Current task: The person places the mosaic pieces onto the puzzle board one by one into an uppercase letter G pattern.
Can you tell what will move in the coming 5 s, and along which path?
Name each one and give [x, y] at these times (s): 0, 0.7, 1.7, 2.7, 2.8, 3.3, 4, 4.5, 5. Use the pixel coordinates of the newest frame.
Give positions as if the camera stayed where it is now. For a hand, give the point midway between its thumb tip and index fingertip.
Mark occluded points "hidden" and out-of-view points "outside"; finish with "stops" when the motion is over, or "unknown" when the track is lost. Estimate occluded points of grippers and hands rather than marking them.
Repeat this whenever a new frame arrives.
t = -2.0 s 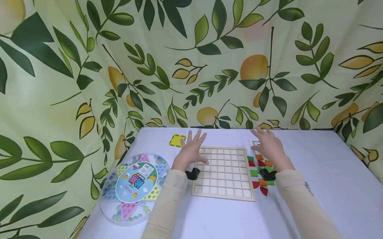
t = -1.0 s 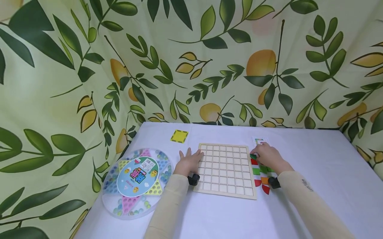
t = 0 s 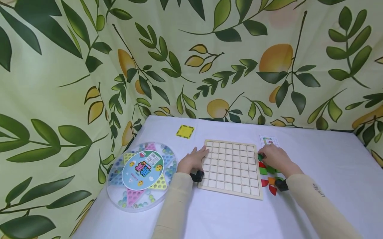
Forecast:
dark green quarter-circle piece: [260, 157] [256, 151] [214, 148] stops
light green square piece: hidden hidden [286, 169] hidden hidden [289, 169] [255, 151] [228, 149] [222, 149]
right hand: [263, 160] [259, 156] [219, 152] [261, 154] [271, 158] [291, 175] [256, 153] [229, 150] [224, 151]

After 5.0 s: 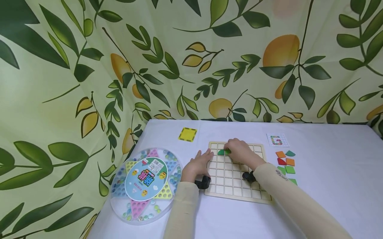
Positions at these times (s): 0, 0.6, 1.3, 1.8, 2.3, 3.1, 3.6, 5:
orange square piece: [281, 154] [281, 154] [281, 154] [281, 154] [280, 154] [246, 146] [235, 153] [236, 153]
right hand: [229, 153] [228, 153] [246, 151] [284, 156] [281, 157] [246, 149] [236, 156] [295, 158]

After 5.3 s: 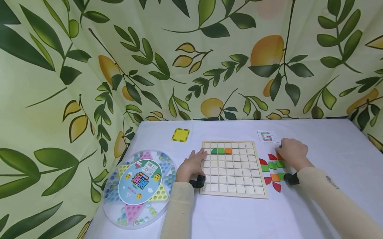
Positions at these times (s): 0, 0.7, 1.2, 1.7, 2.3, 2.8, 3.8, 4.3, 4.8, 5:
dark green quarter-circle piece: [280, 147] [259, 145] [236, 150] stops
light green square piece: [280, 164] [280, 164] [280, 164] [280, 164] [280, 164] [280, 164] [281, 162] [246, 153] [219, 156] [215, 156]
right hand: [284, 152] [260, 150] [238, 152] [237, 151] [273, 149] [282, 156] [282, 165] [248, 156] [221, 159] [217, 159]

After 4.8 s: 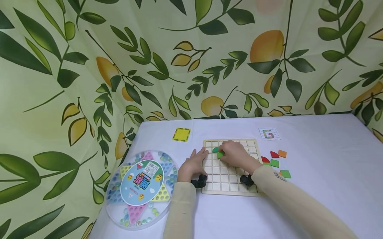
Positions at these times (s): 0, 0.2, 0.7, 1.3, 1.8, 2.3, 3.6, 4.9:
orange square piece: [282, 153] [282, 153] [282, 153] [282, 153] [280, 152] [278, 150] [215, 162] [215, 163]
right hand: [222, 158] [218, 158] [217, 157] [247, 150] [281, 154] [279, 154] [216, 164] [263, 155]

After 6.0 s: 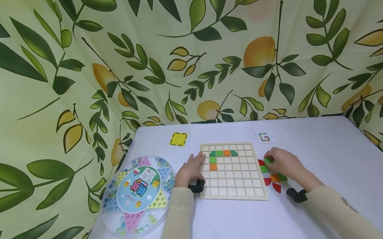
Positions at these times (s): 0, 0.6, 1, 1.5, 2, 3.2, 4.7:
light green square piece: [267, 161] [221, 165] [213, 172] stops
red quarter-circle piece: [277, 188] [277, 188] [277, 188] [277, 188] [277, 188] [276, 185] [214, 180]
right hand: [268, 165] [222, 168] [213, 175] [214, 175] [262, 169] [277, 191] [214, 184]

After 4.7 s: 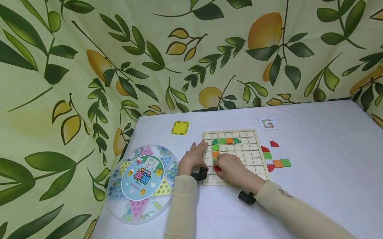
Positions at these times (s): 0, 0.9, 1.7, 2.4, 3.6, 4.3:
light green square piece: [285, 163] hidden [286, 162] [247, 160] [225, 169] [226, 170]
right hand: [217, 172] [259, 155] [288, 166] [249, 162] [225, 172] [242, 165]

